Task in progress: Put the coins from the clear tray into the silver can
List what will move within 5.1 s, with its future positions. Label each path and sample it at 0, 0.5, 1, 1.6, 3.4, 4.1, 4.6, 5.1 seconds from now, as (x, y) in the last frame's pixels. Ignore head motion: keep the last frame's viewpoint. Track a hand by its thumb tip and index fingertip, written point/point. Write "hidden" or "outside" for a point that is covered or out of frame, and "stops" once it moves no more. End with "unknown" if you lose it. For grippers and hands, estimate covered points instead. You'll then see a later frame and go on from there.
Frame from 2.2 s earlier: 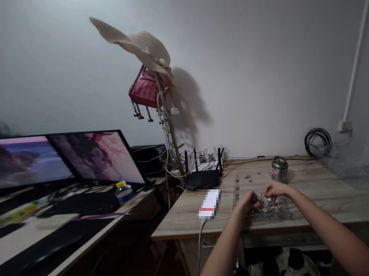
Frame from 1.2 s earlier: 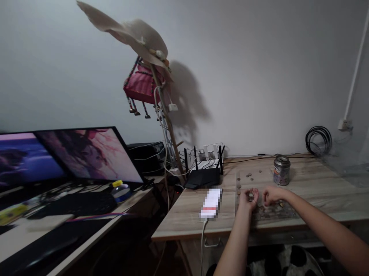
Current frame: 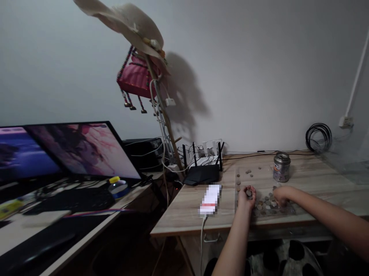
handful of coins: (249, 193) (250, 192) (248, 192) (252, 194) (249, 175) stops
silver coin: hidden hidden hidden hidden hidden hidden (254, 173) (281, 154)
left hand: (249, 187)/(247, 187) (250, 186)/(250, 183) (248, 186)/(247, 186) (251, 188)/(250, 186) (252, 170)/(255, 172) (254, 169)/(254, 172) (254, 171)/(254, 169) (255, 173)/(255, 172)

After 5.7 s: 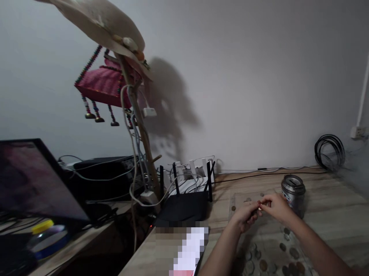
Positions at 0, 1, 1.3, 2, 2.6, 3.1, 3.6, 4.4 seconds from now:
silver coin: hidden hidden hidden (262, 208) (294, 178) (294, 179) hidden hidden
left hand: (261, 202)/(263, 208) (263, 211)/(263, 204) (258, 209)/(261, 204) (262, 209)/(261, 202) (258, 205)/(261, 203) (258, 208)/(258, 201) (255, 201)/(259, 202) (259, 205)/(259, 204)
right hand: (260, 205)/(259, 208) (261, 209)/(257, 210) (284, 184)/(280, 183) (278, 187)/(274, 186) (295, 178)/(294, 177) (295, 179)/(295, 179) unknown

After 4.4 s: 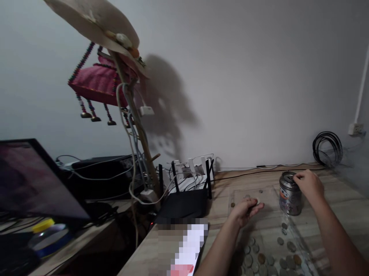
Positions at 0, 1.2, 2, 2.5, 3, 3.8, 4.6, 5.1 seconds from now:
left hand: (257, 201)/(256, 200) (257, 202)/(258, 197) (256, 199)/(260, 199) (253, 196)/(259, 198) (254, 195)/(262, 201) (254, 197)/(260, 199) (249, 191)/(259, 197) (260, 201)/(260, 203)
right hand: (295, 175)/(296, 178) (293, 175)/(292, 174) (286, 176)/(284, 175) (286, 176)/(284, 174) (257, 203)/(257, 205) (292, 175)/(293, 178) (255, 207)/(252, 209) (259, 197)/(258, 201)

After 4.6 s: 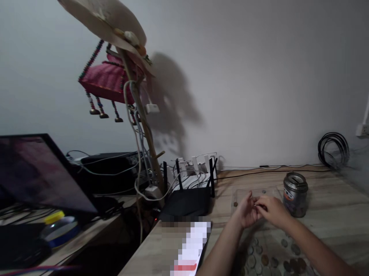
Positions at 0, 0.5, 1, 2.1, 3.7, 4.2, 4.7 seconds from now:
silver coin: hidden hidden (269, 206) (295, 176) hidden hidden hidden
left hand: (253, 191)/(263, 198) (264, 202)/(264, 203) (271, 207)/(267, 212) (260, 196)/(263, 199) (261, 247)/(260, 246) (258, 213)/(251, 209) (268, 240)/(262, 242)
right hand: (258, 207)/(255, 209) (263, 197)/(262, 201) (280, 183)/(277, 183) (298, 175)/(296, 174) (270, 253)/(265, 255) (274, 249)/(273, 244) (281, 254)/(276, 245)

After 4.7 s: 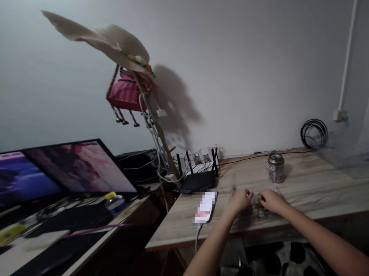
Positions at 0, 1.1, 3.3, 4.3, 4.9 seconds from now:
small bunch of coins: hidden hidden (229, 202) (228, 195) (243, 170)
left hand: (251, 194)/(249, 198) (254, 202)/(253, 206) (226, 198)/(229, 192) (227, 189)/(226, 185) (246, 168)/(247, 171)
right hand: (260, 201)/(258, 198) (274, 211)/(265, 208) (243, 211)/(241, 210) (237, 219)/(236, 222) (260, 157)/(259, 159)

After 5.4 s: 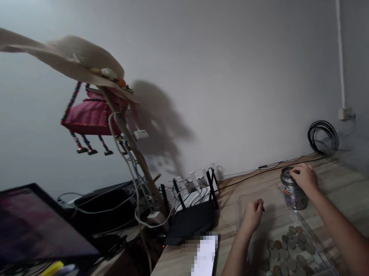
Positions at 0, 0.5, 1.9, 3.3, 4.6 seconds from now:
right hand: (291, 170)/(292, 173) (296, 166)/(294, 165) (263, 203)/(261, 207) (265, 197)/(260, 194) (289, 172)/(290, 175)

